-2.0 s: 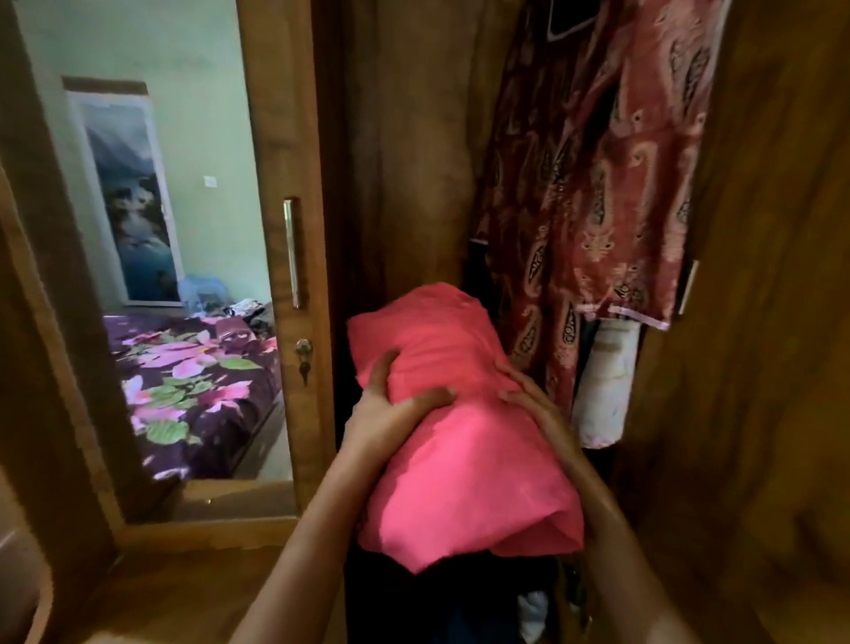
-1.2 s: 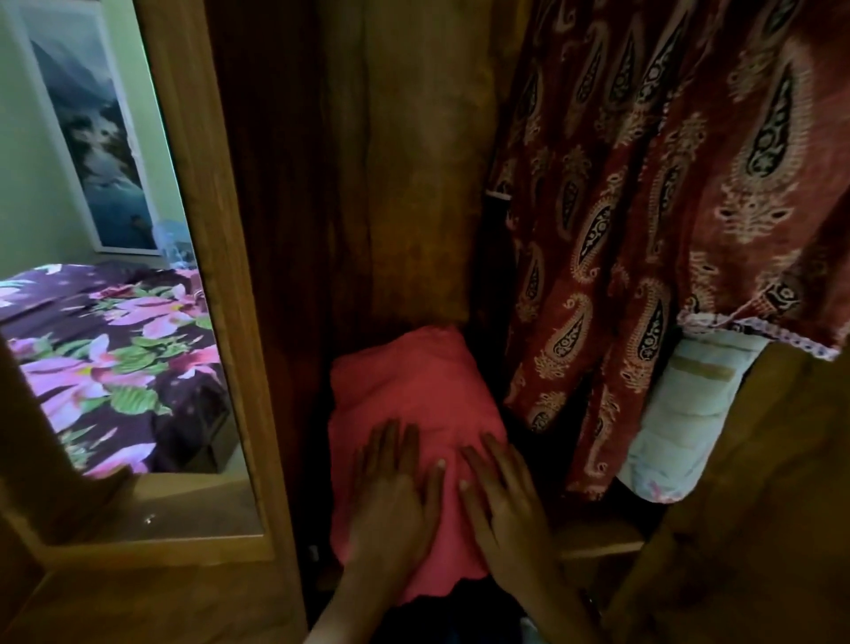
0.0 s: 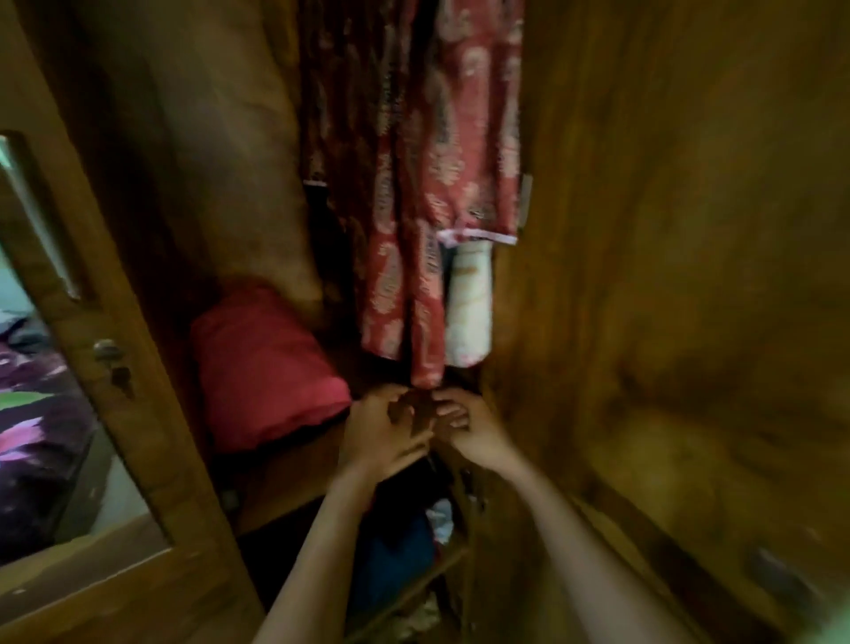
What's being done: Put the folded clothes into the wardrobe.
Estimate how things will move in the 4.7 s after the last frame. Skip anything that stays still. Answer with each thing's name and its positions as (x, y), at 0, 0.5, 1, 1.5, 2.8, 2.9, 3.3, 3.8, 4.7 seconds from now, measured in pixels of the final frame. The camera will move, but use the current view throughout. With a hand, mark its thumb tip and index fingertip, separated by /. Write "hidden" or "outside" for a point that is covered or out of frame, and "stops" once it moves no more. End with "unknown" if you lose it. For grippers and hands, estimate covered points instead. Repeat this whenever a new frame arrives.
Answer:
left hand: (406, 414)/(408, 396) outside unknown

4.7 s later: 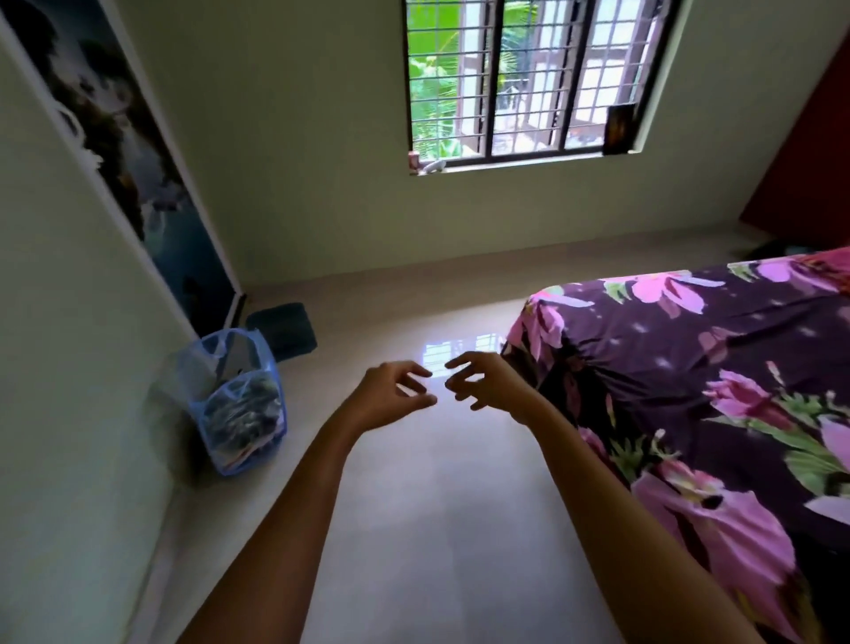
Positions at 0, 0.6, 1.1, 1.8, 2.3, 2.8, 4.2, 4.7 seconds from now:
left hand: (437, 395)/(431, 373) (567, 334)/(574, 322) (672, 364)/(690, 360) outside outside outside outside outside
right hand: (446, 384)/(444, 371) (584, 338)/(590, 334) (694, 377)/(709, 379) outside outside outside outside outside

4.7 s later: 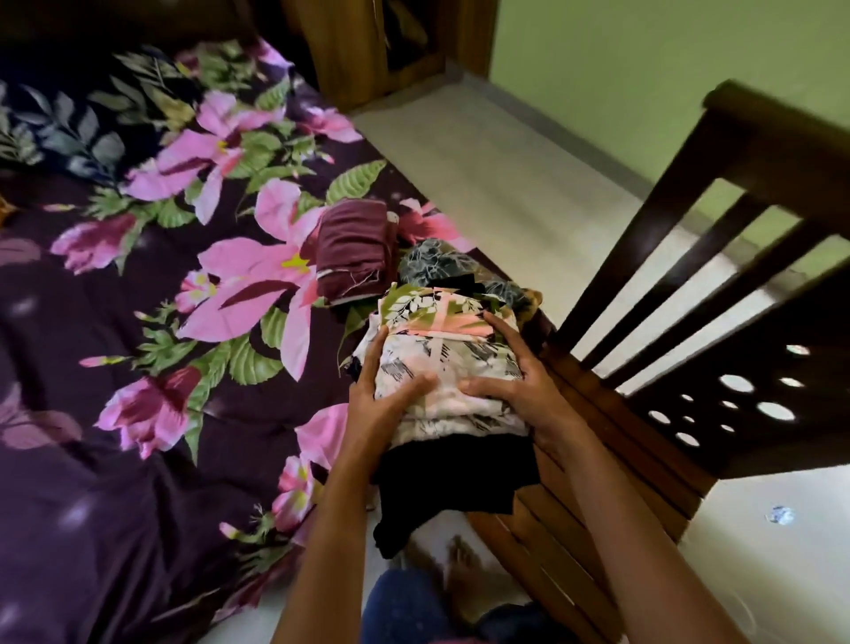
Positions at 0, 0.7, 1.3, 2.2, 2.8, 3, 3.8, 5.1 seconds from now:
white floral and black stack of folded clothes: (445, 398) outside outside outside outside outside outside outside
left hand: (438, 379)/(395, 323) outside outside outside outside outside outside outside
right hand: (460, 390)/(473, 315) outside outside outside outside outside outside outside

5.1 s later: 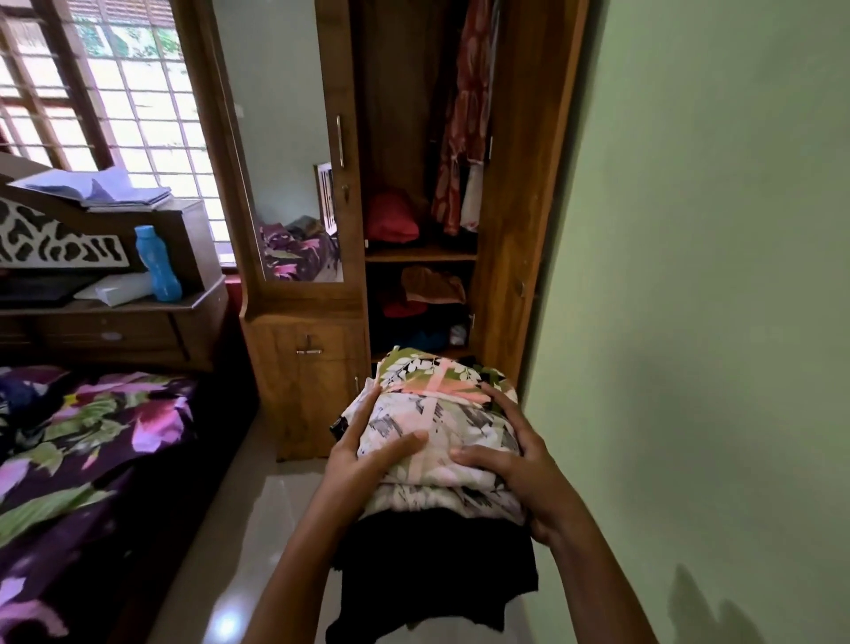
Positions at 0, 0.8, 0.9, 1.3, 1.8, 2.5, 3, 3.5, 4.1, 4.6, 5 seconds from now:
white floral and black stack of folded clothes: (436, 485) (412, 240) (411, 228) (403, 166) (396, 194) (390, 186) (392, 186) (384, 183) hidden hidden hidden
left hand: (429, 439)/(383, 377) (409, 227)/(398, 213) (411, 214)/(398, 199) (401, 149)/(383, 134) (391, 188)/(383, 180) (388, 177)/(381, 177) (390, 181)/(383, 179) (406, 193)/(405, 188) (492, 301)/(507, 294) outside unknown
right hand: (457, 462)/(475, 384) (420, 237)/(432, 217) (419, 223)/(430, 204) (407, 161)/(416, 142) (393, 190)/(408, 179) (397, 184)/(396, 177) (397, 183)/(399, 176) (414, 202)/(419, 189) (498, 311)/(528, 307) outside unknown

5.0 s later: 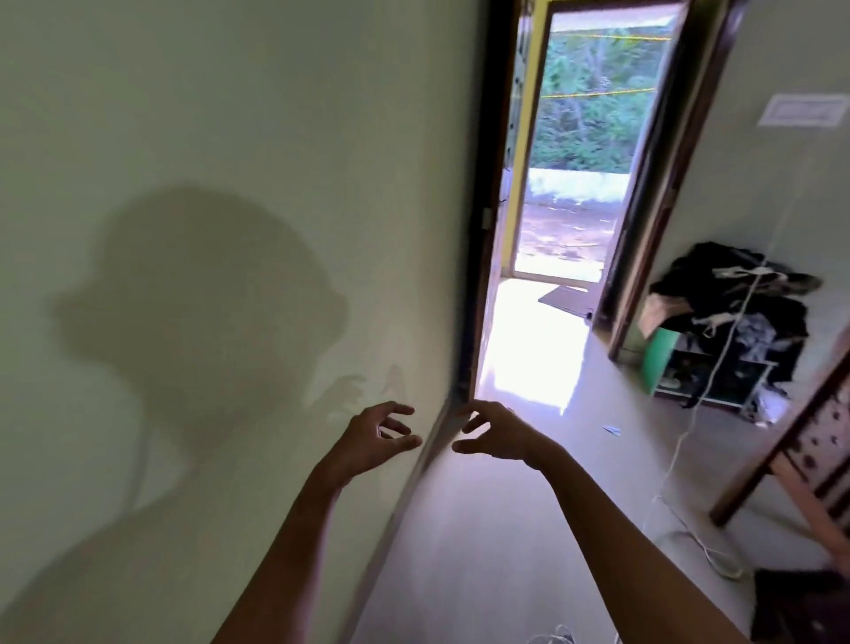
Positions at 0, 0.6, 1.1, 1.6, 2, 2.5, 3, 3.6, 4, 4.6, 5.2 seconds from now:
left hand: (422, 442)/(416, 415) (491, 321)/(493, 311) (571, 281)/(572, 276) (665, 264)/(671, 261) (757, 275)/(766, 272) outside outside outside outside outside outside
right hand: (451, 450)/(455, 420) (507, 333)/(514, 325) (580, 282)/(587, 280) (682, 274)/(693, 274) (767, 282)/(781, 284) outside outside outside outside outside outside

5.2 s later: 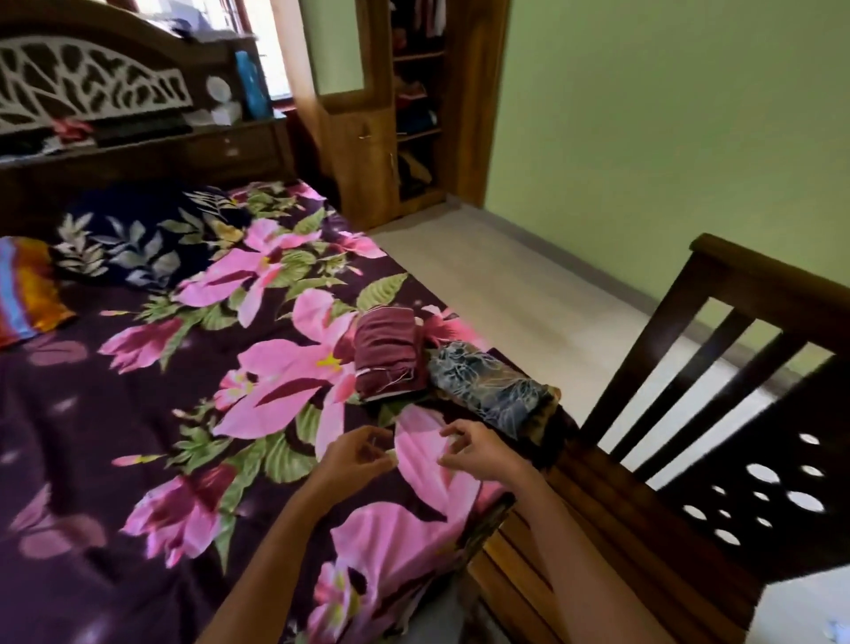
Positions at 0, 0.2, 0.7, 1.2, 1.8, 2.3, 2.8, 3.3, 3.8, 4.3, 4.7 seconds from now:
grey leaf-print stack of folded clothes: (491, 389) (491, 389) (491, 389) (486, 381) (484, 437) (533, 473) outside outside outside outside outside
left hand: (393, 462)/(391, 440) (442, 420)/(436, 404) (489, 390)/(455, 395) (496, 390)/(451, 387) (481, 439)/(460, 418) (516, 475)/(503, 427) outside/(759, 609) outside outside outside outside
right hand: (440, 463)/(443, 438) (471, 416)/(473, 400) (493, 369)/(498, 351) (494, 385)/(501, 353) (484, 446)/(496, 428) (541, 483)/(553, 440) outside outside outside outside outside

